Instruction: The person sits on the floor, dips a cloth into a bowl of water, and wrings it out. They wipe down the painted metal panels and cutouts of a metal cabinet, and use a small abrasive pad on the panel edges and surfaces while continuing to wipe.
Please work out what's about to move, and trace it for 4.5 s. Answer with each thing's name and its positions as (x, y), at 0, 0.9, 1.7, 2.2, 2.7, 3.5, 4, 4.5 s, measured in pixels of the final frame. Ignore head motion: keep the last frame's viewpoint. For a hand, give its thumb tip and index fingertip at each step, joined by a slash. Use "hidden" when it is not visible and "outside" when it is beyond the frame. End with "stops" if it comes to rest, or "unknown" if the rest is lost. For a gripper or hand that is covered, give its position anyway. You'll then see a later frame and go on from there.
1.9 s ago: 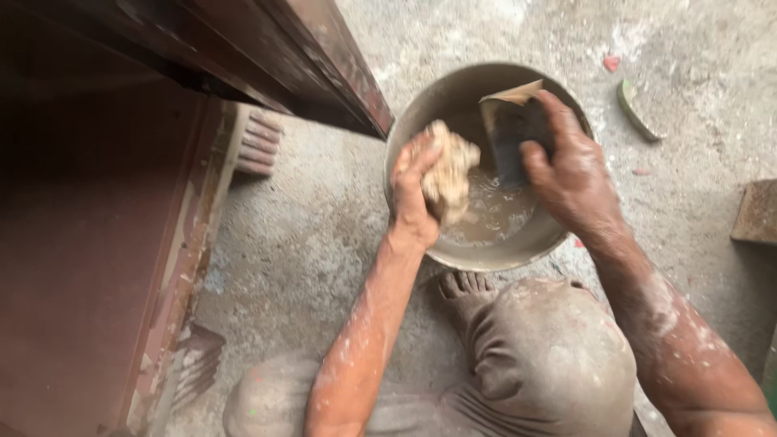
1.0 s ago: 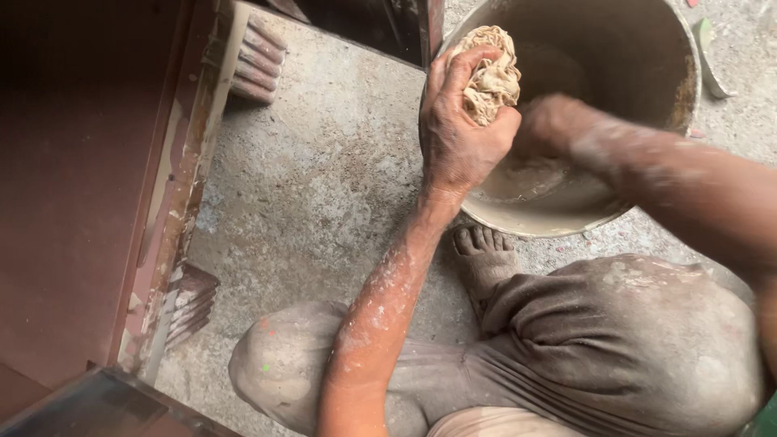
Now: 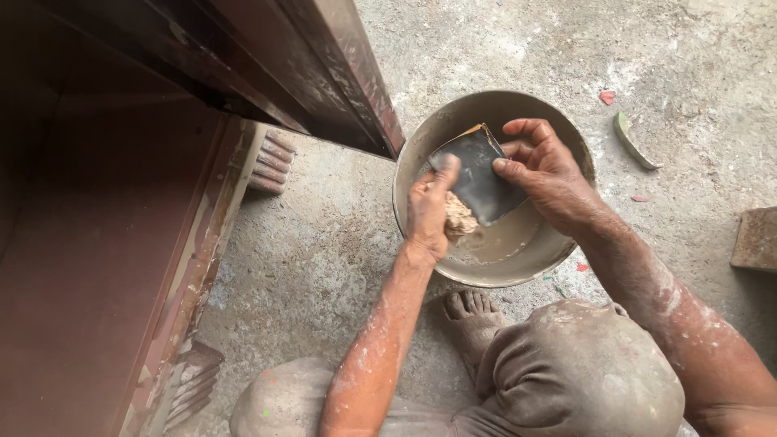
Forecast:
crumpled beige cloth: (456, 214) (468, 217) (470, 209) (473, 204) (485, 227) (496, 161) (546, 179) hidden
folded black sandpaper pad: (478, 174) (488, 178) (536, 164) (534, 167) (540, 197) (514, 134) (656, 106) hidden
left hand: (453, 164)/(465, 166) (484, 177)/(473, 162) (476, 174)/(483, 160) (463, 167)/(484, 172) (504, 191)/(516, 178) (489, 153)/(479, 128) (510, 138)/(544, 106) unknown
right hand: (501, 161)/(504, 134) (494, 175)/(485, 135) (577, 164)/(568, 140) (563, 185)/(568, 184) (573, 180)/(558, 167) (527, 161)/(521, 137) (661, 128)/(650, 86) unknown

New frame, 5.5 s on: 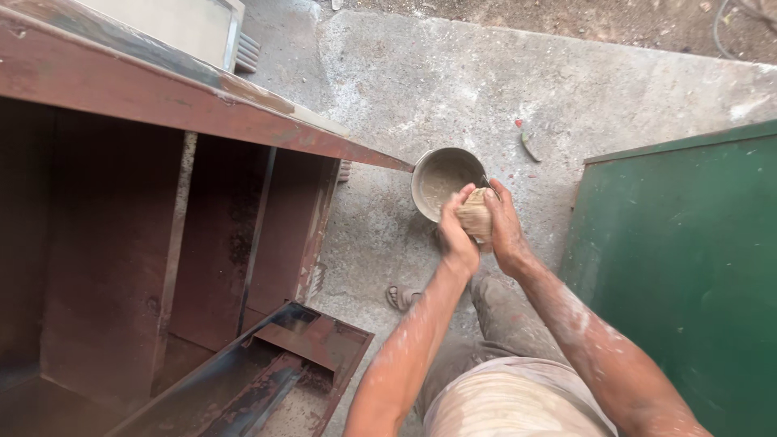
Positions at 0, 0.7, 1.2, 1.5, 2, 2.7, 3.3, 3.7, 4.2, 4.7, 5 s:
crumpled beige cloth: (475, 216) (473, 220) (469, 212) (470, 210) (459, 221) outside hidden hidden hidden hidden hidden
folded black sandpaper pad: (488, 187) (496, 203) (474, 202) (437, 209) (329, 230) outside hidden hidden hidden hidden hidden
left hand: (453, 197)/(470, 185) (454, 202)/(462, 185) (462, 206)/(470, 194) (465, 207)/(476, 202) (453, 207)/(450, 201) outside unknown
right hand: (498, 196)/(494, 182) (496, 223)/(501, 179) (466, 217)/(484, 196) (465, 217)/(483, 194) (469, 212)/(456, 185) outside unknown

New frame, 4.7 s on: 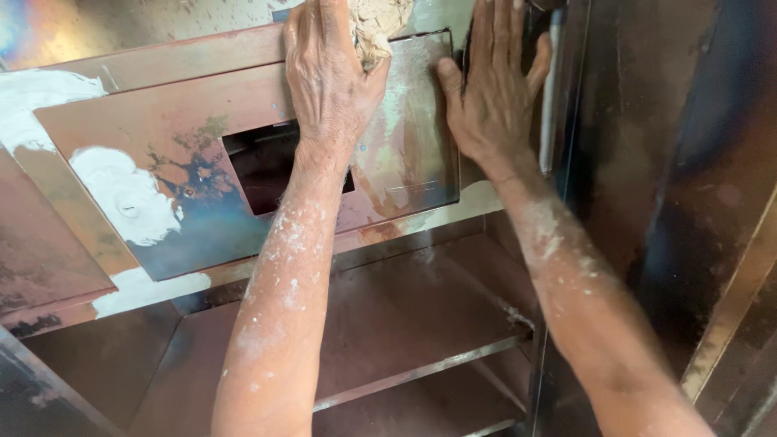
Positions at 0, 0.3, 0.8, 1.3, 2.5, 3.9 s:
crumpled beige cloth: (378, 22) (375, 32) (380, 41) (403, 53) (402, 104) (401, 111)
folded black sandpaper pad: (486, 46) (489, 57) (489, 71) (493, 64) (503, 48) (473, 35)
left hand: (383, 51)/outside (382, 49)/outside (387, 44)/outside (410, 70)/(381, 6) (384, 112)/(392, 96) (388, 119)/(389, 103)
right hand: (440, 78)/(485, 16) (449, 92)/(488, 36) (469, 104)/(483, 37) (507, 105)/(472, 33) (509, 84)/(511, 14) (488, 80)/(459, 3)

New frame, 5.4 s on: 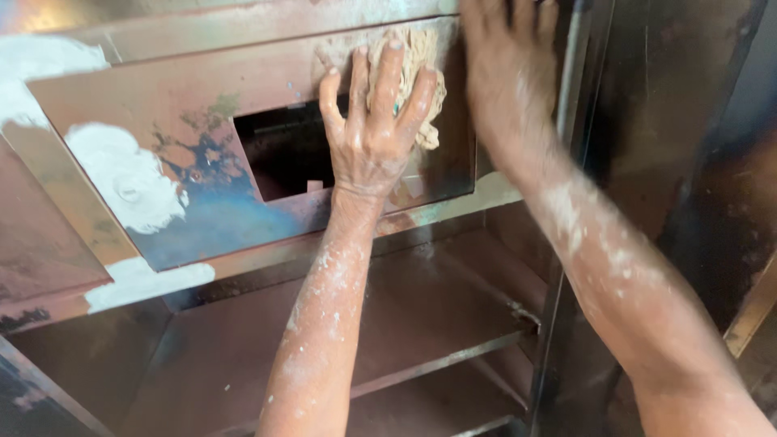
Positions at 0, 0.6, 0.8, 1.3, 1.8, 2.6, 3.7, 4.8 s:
folded black sandpaper pad: hidden hidden hidden (481, 70) (487, 66) (497, 59) hidden hidden
left hand: (407, 94)/(425, 67) (408, 93)/(424, 69) (406, 94)/(423, 69) (407, 92)/(417, 67) (399, 98)/(414, 72) (389, 95)/(412, 70) (400, 91)/(408, 71) (396, 90)/(407, 69)
right hand: (495, 62)/outside (488, 57)/outside (490, 59)/outside (428, 143)/(452, 67) (430, 77)/(463, 11) (458, 91)/(499, 30) (449, 53)/(444, 30) (469, 30)/(472, 21)

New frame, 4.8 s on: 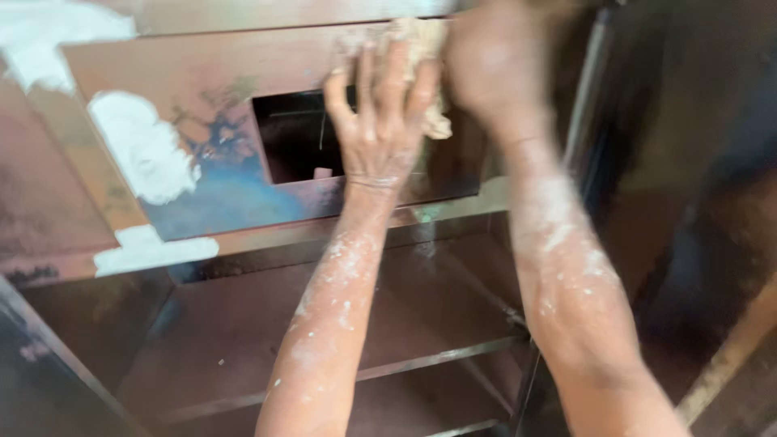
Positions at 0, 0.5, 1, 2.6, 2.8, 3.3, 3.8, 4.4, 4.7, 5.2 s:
crumpled beige cloth: (420, 70) (420, 77) (396, 79) (406, 98) (407, 97) (437, 101) (413, 94) (401, 95) (402, 94) (412, 100)
folded black sandpaper pad: hidden hidden hidden hidden hidden hidden (507, 72) (531, 50) (546, 40) (524, 69)
left hand: (412, 78)/(424, 57) (409, 85)/(420, 63) (380, 88)/(390, 62) (392, 97)/(402, 66) (400, 98)/(404, 67) (428, 109)/(442, 86) (398, 101)/(412, 78) (387, 102)/(398, 78) (397, 97)/(396, 78) (402, 102)/(415, 85)
right hand: (489, 25)/(493, 17) (495, 26)/(490, 12) (533, 38)/(527, 21) (524, 71)/(514, 58) (538, 74)/(531, 61) (515, 82)/(514, 49) (480, 79)/(525, 35) (497, 39)/outside (495, 37)/outside (481, 97)/(525, 49)

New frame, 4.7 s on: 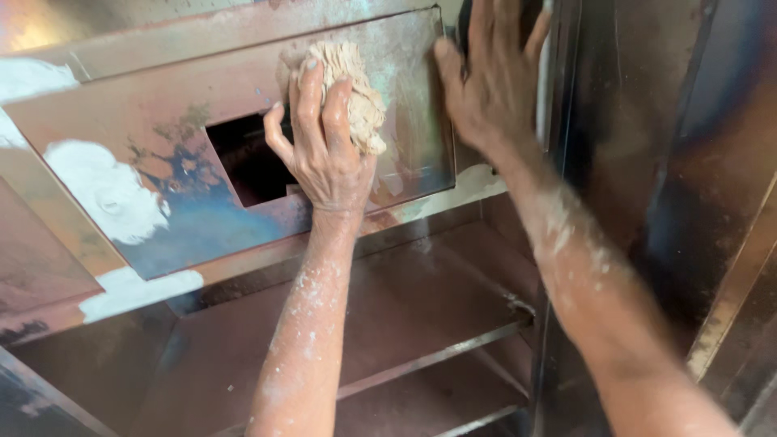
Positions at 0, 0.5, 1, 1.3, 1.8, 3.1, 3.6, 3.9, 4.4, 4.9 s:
crumpled beige cloth: (350, 95) (361, 100) (363, 101) (360, 100) (375, 106) (505, 142) (448, 185) (433, 161) (443, 169) (449, 172)
folded black sandpaper pad: (483, 22) (471, 52) (459, 55) (464, 79) hidden (570, 143) (488, 29) (486, 21) (470, 18) (469, 26)
left hand: (347, 98)/(339, 81) (353, 102)/(359, 85) (346, 108)/(358, 85) (356, 105)/(358, 88) (363, 110)/(372, 91) (483, 169)/(515, 130) (428, 201)/(450, 172) (418, 174)/(435, 147) (429, 177)/(447, 154) (435, 180)/(451, 160)
right hand: (432, 26)/outside (434, 86)/(469, 33) (432, 64)/(448, 5) (410, 97)/(448, 21) (407, 74)/(431, 22) (516, 177)/(585, 137) (452, 71)/outside (456, 63)/outside (440, 60)/outside (446, 74)/(426, 0)

